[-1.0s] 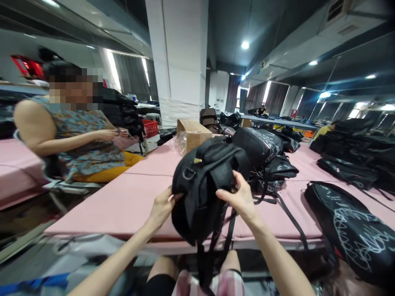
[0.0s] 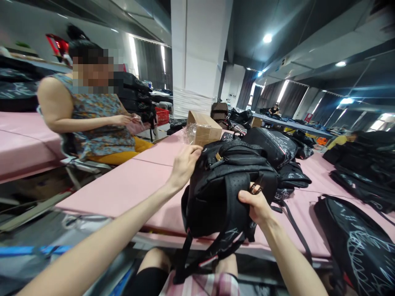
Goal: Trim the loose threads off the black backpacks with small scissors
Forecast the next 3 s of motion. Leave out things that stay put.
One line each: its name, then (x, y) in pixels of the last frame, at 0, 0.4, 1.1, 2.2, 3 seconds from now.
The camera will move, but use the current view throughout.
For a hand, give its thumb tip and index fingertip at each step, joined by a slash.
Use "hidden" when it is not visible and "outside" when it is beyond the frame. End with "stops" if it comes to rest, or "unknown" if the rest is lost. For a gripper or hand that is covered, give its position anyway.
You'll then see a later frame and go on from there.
black backpack with white scribble print: (225, 193) (227, 193) (221, 194) (222, 200) (231, 210)
small thread scissors: (255, 188) (251, 190) (242, 181) (259, 195) (286, 198)
left hand: (201, 152)/(204, 153) (214, 181)/(214, 178) (205, 175)/(207, 174) (230, 218)/(232, 202) (230, 220)/(237, 206)
right hand: (239, 195)/(236, 186) (234, 196)/(230, 186) (231, 180)/(226, 183) (256, 186)/(251, 177) (284, 194)/(278, 194)

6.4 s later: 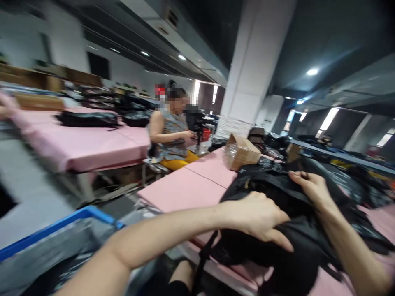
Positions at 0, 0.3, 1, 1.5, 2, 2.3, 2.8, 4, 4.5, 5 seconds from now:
black backpack with white scribble print: (278, 230) (284, 232) (286, 229) (282, 227) (275, 222) (273, 223) (278, 223) (292, 235) (295, 237) (295, 238)
small thread scissors: hidden (317, 179) (317, 178) (317, 178) (359, 223) (346, 218) (351, 226) (351, 227) (327, 217) (327, 216)
left hand: (300, 256)/(278, 233) (302, 260)/(284, 237) (284, 175)/(275, 181) (285, 179)/(277, 182) (285, 169)/(277, 167) (294, 180)/(291, 178) (312, 199)/(288, 198) (321, 212)/(323, 215) (325, 199)/(320, 204) (324, 199)/(319, 205)

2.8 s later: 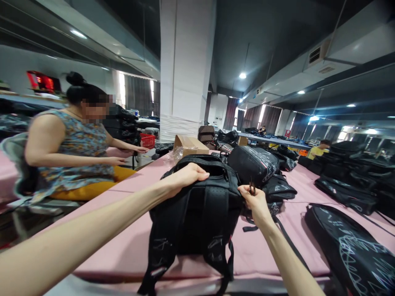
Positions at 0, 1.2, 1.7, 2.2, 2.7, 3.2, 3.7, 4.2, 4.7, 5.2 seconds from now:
black backpack with white scribble print: (196, 210) (213, 214) (216, 215) (216, 215) (211, 213) (197, 211) (188, 217) (196, 200) (200, 216) outside
small thread scissors: (252, 188) (253, 189) (241, 188) (241, 187) (260, 196) (257, 181) (206, 195) (246, 184) (261, 199) (228, 265)
left hand: (217, 178)/(202, 184) (234, 185)/(235, 188) (237, 174)/(234, 179) (236, 175)/(233, 180) (185, 149)/(186, 159) (227, 216)/(224, 227) (236, 229)/(241, 217) (191, 214)/(202, 211) (180, 190)/(201, 198) (182, 270)/(190, 275)
right hand: (241, 188)/(239, 191) (242, 187)/(244, 195) (244, 188)/(242, 187) (243, 188)/(242, 187) (248, 194)/(251, 188) (249, 180)/(248, 178) (209, 188)/(200, 186) (237, 183)/(242, 194) (253, 193)/(245, 191) (216, 269)/(219, 266)

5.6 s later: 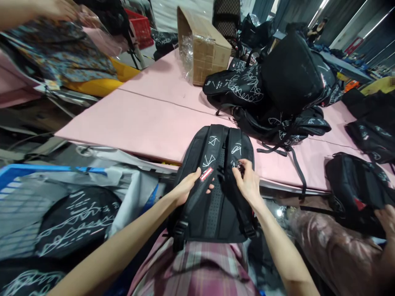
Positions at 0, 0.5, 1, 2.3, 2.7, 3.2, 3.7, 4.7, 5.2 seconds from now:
black backpack with white scribble print: (215, 185) (209, 189) stops
small thread scissors: (239, 168) (214, 159) (211, 158) (208, 160) (207, 161) (206, 163) (204, 165) (216, 157) (216, 157)
left hand: (203, 169)/(213, 181) (196, 164)/(201, 168) (195, 163)/(201, 167) (198, 161)/(201, 168) (199, 161)/(200, 169) (200, 161)/(200, 170) (201, 162)/(202, 171) (197, 180)/(202, 170) (197, 180)/(202, 170)
right hand: (235, 168)/(239, 160) (215, 159)/(214, 156) (212, 159)/(211, 156) (211, 162)/(208, 158) (208, 165)/(206, 160) (208, 166)/(205, 162) (206, 168)/(204, 165) (218, 159)/(218, 157) (217, 158)/(218, 155)

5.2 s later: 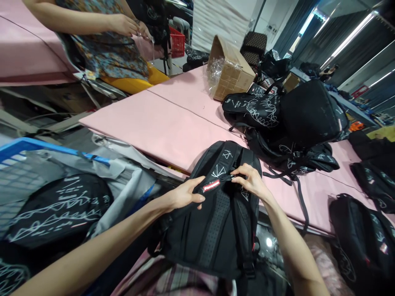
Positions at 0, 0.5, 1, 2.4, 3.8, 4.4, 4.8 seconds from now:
small thread scissors: (229, 177) (226, 178) (225, 178) (220, 183) (219, 183) (217, 185) (240, 192)
left hand: (208, 200)/(213, 188) (206, 201)/(213, 189) (208, 201)/(213, 190) (210, 202)/(213, 191) (211, 204)/(216, 191) (211, 203)/(216, 191) (220, 202)/(225, 184)
right hand: (230, 179)/(230, 175) (227, 181)/(227, 176) (226, 180)/(226, 176) (220, 186)/(218, 181) (219, 186)/(219, 182) (217, 187)/(217, 183) (239, 190)/(238, 184)

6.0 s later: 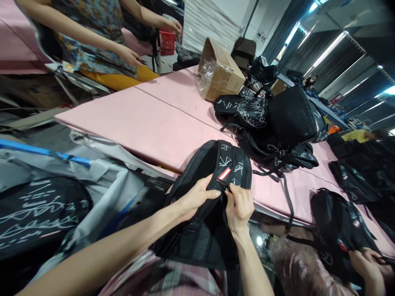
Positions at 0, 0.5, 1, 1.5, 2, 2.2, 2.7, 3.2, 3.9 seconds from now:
black backpack with white scribble print: (207, 209) (206, 208) (207, 209) (207, 208) (207, 207) (212, 204) (214, 198) (217, 197) (220, 176)
small thread scissors: (226, 188) (230, 189) (228, 189) (228, 189) (226, 188) (254, 190) (264, 224) (262, 222) (266, 167)
left hand: (224, 194)/(227, 176) (223, 194)/(227, 175) (223, 194)/(228, 177) (223, 195)/(228, 177) (224, 197)/(227, 183) (215, 198)/(216, 183) (184, 205)/(180, 196) (192, 189)/(192, 181) (248, 135)/(248, 133)
right hand: (230, 192)/(229, 185) (235, 195)/(232, 189) (233, 193)/(232, 188) (234, 194)/(232, 188) (227, 192)/(225, 187) (254, 192)/(254, 189) (255, 221)/(251, 217) (252, 217)/(249, 213) (258, 167)/(259, 170)

